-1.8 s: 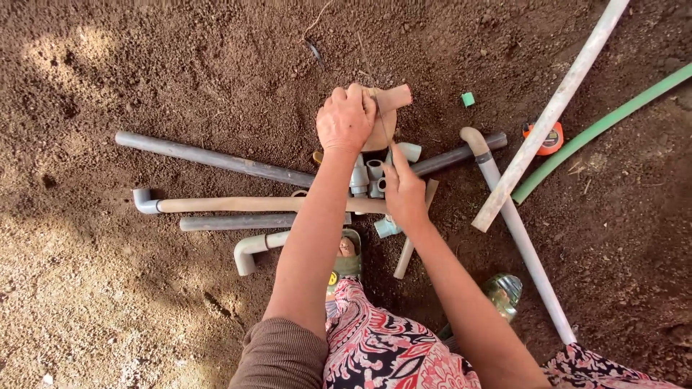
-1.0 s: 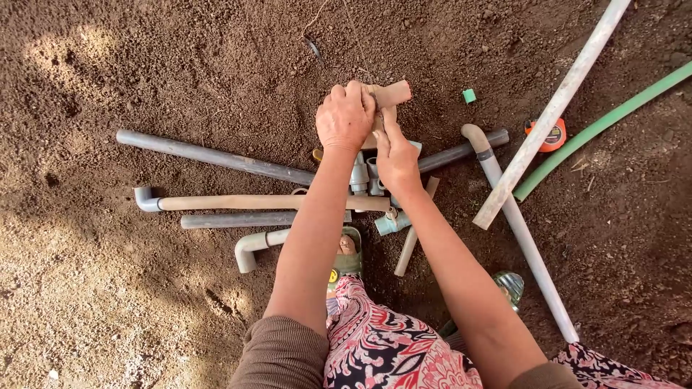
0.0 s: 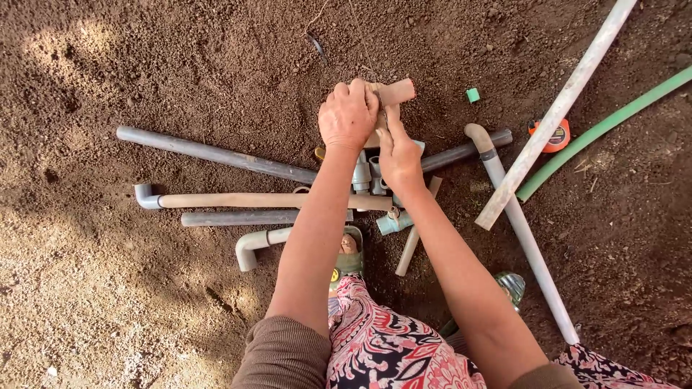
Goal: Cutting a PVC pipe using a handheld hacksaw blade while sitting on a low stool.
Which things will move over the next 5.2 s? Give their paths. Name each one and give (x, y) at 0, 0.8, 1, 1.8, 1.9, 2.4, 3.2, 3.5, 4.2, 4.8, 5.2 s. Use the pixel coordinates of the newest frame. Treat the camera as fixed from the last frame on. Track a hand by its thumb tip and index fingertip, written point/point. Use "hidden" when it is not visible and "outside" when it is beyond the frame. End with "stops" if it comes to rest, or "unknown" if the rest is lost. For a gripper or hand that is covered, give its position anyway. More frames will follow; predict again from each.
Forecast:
hacksaw blade: (370, 67) (385, 113) (369, 68) (386, 119) (375, 88) (386, 109) (376, 82) (391, 137) (374, 78) (389, 124) (371, 69)
right hand: (381, 133)/(390, 106) (396, 177)/(403, 155) (382, 133)/(391, 107) (397, 180)/(403, 156) (389, 154)/(395, 130) (396, 181)/(401, 157) (388, 146)/(395, 121) (400, 198)/(407, 173) (385, 140)/(393, 115) (400, 188)/(405, 162) (383, 133)/(392, 107)

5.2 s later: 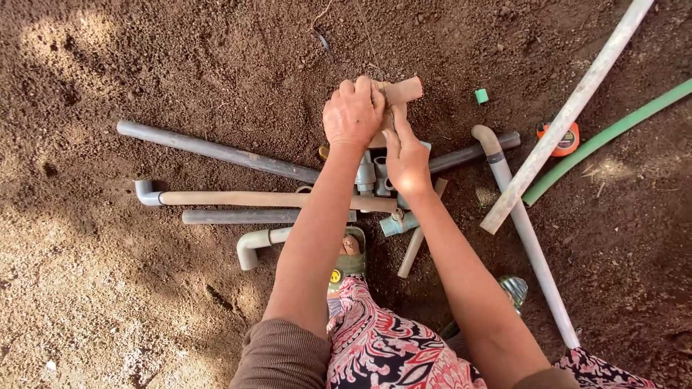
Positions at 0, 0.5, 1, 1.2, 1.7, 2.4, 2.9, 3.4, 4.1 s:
hacksaw blade: (377, 67) (388, 73) (399, 136) (397, 134) (383, 77) (390, 102) (388, 100) (391, 108) (394, 126)
right hand: (388, 132)/(397, 106) (402, 132)/(403, 117) (411, 194)/(409, 177) (411, 192)/(410, 175) (398, 132)/(399, 118) (406, 160)/(406, 145) (403, 163)/(404, 146) (408, 170)/(408, 153) (406, 186)/(406, 167)

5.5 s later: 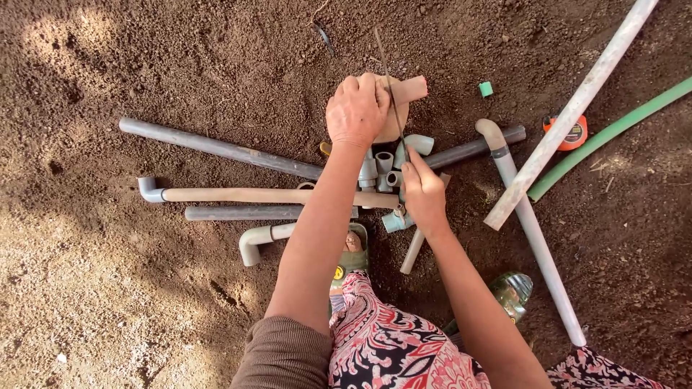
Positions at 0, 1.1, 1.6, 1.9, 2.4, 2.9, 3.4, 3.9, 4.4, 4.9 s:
hacksaw blade: (394, 103) (386, 75) (399, 123) (393, 105) (390, 99) (392, 103) (386, 84) (394, 104) (387, 75) (392, 102)
right hand: (409, 165)/(409, 146) (396, 128)/(401, 111) (412, 187)/(412, 168) (408, 168)/(409, 149) (403, 163)/(407, 142) (404, 167)/(407, 148) (398, 146)/(402, 126) (402, 169)/(407, 149) (397, 137)/(402, 117) (406, 169)/(410, 149)

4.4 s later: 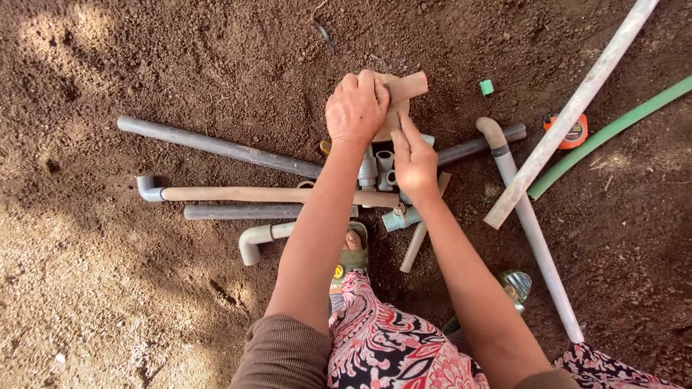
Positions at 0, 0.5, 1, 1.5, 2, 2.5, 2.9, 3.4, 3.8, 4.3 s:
hacksaw blade: (387, 73) (392, 101) (383, 76) (385, 91) (389, 78) (393, 108) (385, 75) (394, 115) (385, 67) (392, 101)
right hand: (397, 136)/(402, 115) (406, 168)/(410, 148) (394, 139)/(399, 117) (400, 157)/(402, 136) (397, 141)/(401, 121) (405, 170)/(408, 149) (396, 135)/(400, 112) (401, 176)/(404, 155) (396, 133)/(399, 105) (404, 169)/(407, 145)

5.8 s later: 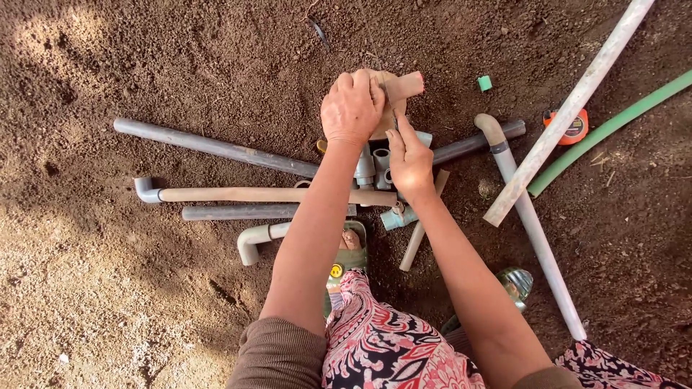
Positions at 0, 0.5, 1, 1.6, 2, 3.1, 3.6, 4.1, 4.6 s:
short tan PVC pipe: (396, 89) (396, 88) (395, 88) (359, 92) (413, 127) outside outside outside outside
hacksaw blade: (384, 73) (392, 110) (384, 70) (469, 142) outside (606, 176) (560, 83) (594, 61) (605, 105)
left hand: (375, 81)/(363, 84) (376, 81)/(364, 84) (375, 78)/(364, 82) (341, 109)/(333, 101) (381, 122)/(348, 150) outside/(430, 1) outside outside outside/(401, 5)
right hand: (395, 136)/(398, 113) (403, 173)/(406, 149) (393, 133)/(398, 108) (472, 182)/(467, 158) outside (572, 306)/(604, 242) (525, 241)/(554, 176) (527, 229)/(559, 163) (544, 257)/(575, 175)

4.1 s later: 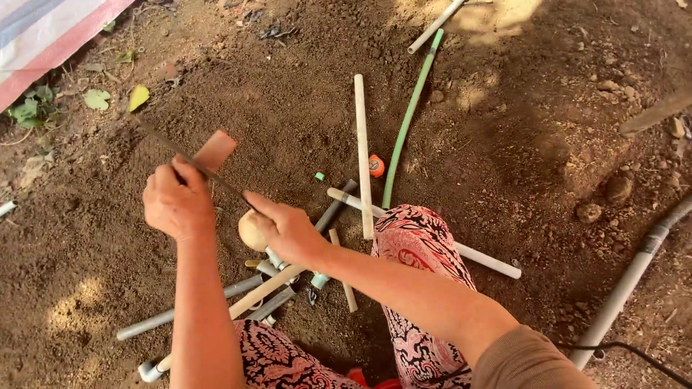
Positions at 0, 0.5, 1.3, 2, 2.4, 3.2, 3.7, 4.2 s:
short tan PVC pipe: (206, 161) (199, 162) (207, 167) (222, 170) (205, 164) (188, 159) (203, 158) (221, 157)
left hand: (171, 162)/(180, 182) (166, 161)/(180, 184) (175, 166)/(186, 188) (189, 165)/(199, 186) (181, 165)/(192, 183) (158, 166)/(180, 185) (173, 162)/(184, 180) (197, 158)/(200, 178)
right hand: (254, 218)/(240, 192) (256, 222)/(243, 192) (250, 219)/(241, 191) (251, 212)/(241, 188) (257, 213)/(246, 189) (250, 225)/(247, 201) (245, 211)/(237, 189) (246, 200)/(238, 179)

